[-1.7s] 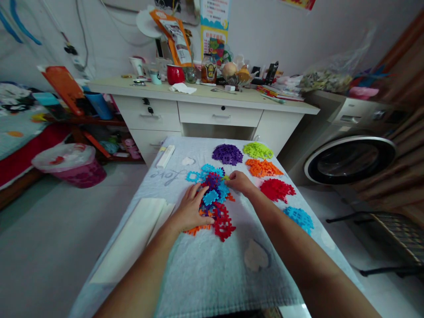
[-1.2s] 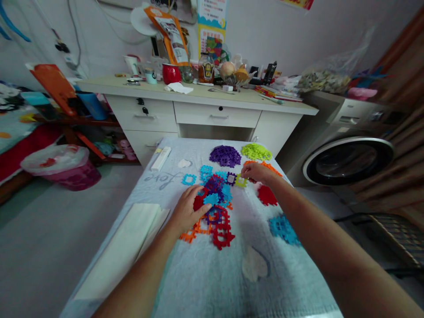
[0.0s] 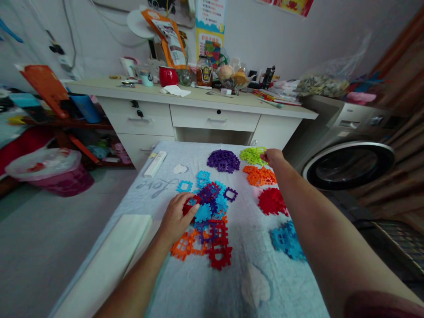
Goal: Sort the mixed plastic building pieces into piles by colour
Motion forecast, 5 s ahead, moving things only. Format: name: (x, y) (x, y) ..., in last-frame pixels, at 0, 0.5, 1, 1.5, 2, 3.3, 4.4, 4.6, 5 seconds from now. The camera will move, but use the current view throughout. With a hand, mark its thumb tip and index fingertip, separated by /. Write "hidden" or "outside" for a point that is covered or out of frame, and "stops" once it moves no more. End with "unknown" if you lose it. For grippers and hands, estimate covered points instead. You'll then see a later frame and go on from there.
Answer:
blue open frame piece: hidden hidden hidden (221, 186) (226, 187) (290, 221) hidden hidden hidden
right hand: (261, 150)/(263, 148) (261, 150)/(263, 148) (245, 164)/(243, 161) (224, 192)/(220, 182) (229, 187)/(227, 183) (298, 221)/(295, 216) (229, 220)/(226, 212) (224, 214)/(224, 202) (232, 214)/(231, 208)

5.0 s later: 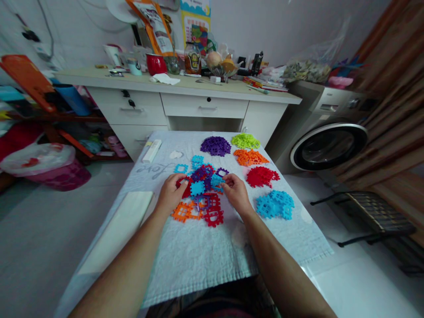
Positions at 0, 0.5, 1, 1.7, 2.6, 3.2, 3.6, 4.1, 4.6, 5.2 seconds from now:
blue building piece: (218, 182) (279, 186) (285, 198) hidden hidden hidden hidden hidden hidden hidden
small red building piece: hidden hidden hidden hidden (223, 179) (270, 166) hidden hidden hidden hidden
blue solid square piece: hidden (216, 180) (216, 180) (216, 180) (216, 180) (216, 180) (216, 180) (216, 180) (215, 181) (250, 193)
right hand: (222, 185)/(222, 181) (284, 190)/(284, 187) (293, 206)/(292, 201) (227, 179)/(223, 179) (227, 182)/(224, 180) (274, 170)/(271, 168) (269, 174)/(264, 172) (219, 187)/(217, 180) (219, 187)/(217, 185) (253, 188)/(250, 190)

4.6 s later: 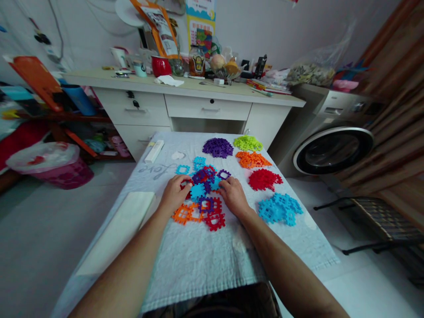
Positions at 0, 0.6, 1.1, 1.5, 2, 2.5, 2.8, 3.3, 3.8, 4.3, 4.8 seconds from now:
blue solid square piece: (216, 183) (252, 197) (257, 206) (257, 206) (257, 206) hidden hidden hidden hidden hidden hidden
blue solid square piece: (198, 191) (198, 191) (198, 191) (198, 191) (197, 193) (233, 188) (262, 199) (258, 207) (258, 207) (258, 207) hidden
right hand: (220, 190)/(218, 187) (256, 191)/(252, 194) (259, 197)/(255, 192) (207, 199)/(204, 187) (202, 200)/(199, 195) (240, 183)/(234, 182) (268, 192)/(262, 194) (257, 194)/(252, 191) (205, 198)/(201, 185) (208, 189)/(206, 190) (207, 195)/(204, 193)

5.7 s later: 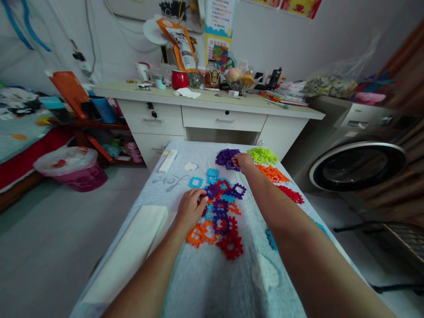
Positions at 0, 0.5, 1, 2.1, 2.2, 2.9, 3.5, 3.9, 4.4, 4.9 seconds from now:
purple square frame piece: (238, 190) (238, 190) (238, 190) (234, 157) (234, 157) hidden hidden hidden hidden hidden
red square frame piece: (224, 185) (224, 185) (224, 185) (224, 185) (224, 185) hidden hidden (223, 190) (224, 191) (245, 183)
right hand: (234, 157)/(235, 156) (238, 171)/(236, 169) (245, 187)/(242, 184) (238, 160)/(234, 157) (238, 161)/(234, 157) (222, 183)/(220, 174) (223, 180)/(216, 178) (228, 186)/(222, 181) (230, 189)/(227, 189) (250, 181)/(245, 179)

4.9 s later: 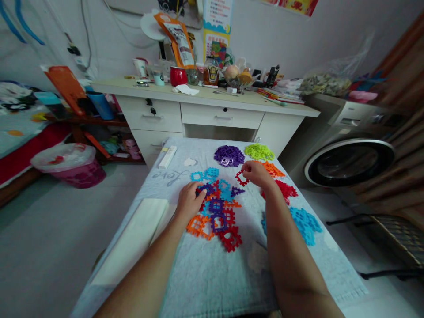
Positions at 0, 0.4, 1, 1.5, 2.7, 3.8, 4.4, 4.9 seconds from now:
red square frame piece: (242, 178) (264, 184) hidden hidden hidden hidden hidden hidden
purple triangle piece: (237, 192) (237, 192) (237, 192) (236, 190) (216, 158) stops
blue lattice square piece: (213, 172) (213, 172) (213, 172) (213, 172) (213, 172) (216, 171) (225, 173) (238, 174)
right hand: (247, 175)/(242, 173) (267, 183)/(264, 181) (251, 187)/(249, 184) (244, 194)/(238, 189) (225, 160)/(225, 155) (221, 173)/(219, 174) (230, 173)/(229, 177) (243, 175)/(243, 173)

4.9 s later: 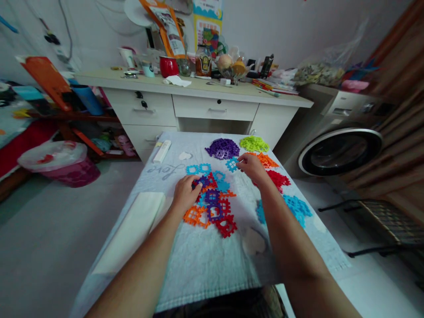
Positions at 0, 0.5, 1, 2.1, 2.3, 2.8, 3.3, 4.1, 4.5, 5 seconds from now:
blue lattice square piece: (233, 164) (279, 204) hidden hidden hidden hidden hidden hidden hidden hidden
blue solid square piece: (223, 186) (223, 186) (223, 186) (233, 184) (259, 185) (301, 207) hidden hidden hidden hidden
orange building piece: (229, 194) (229, 194) (229, 194) (229, 194) (229, 194) (229, 194) (229, 194) (236, 179) (263, 153) (260, 156)
right hand: (238, 166)/(237, 164) (283, 197)/(277, 200) (274, 194)/(268, 193) (235, 190)/(237, 182) (262, 190)/(264, 183) (297, 205)/(298, 202) (260, 195)/(258, 190) (248, 182)/(243, 184) (270, 154)/(266, 155) (266, 154)/(263, 154)

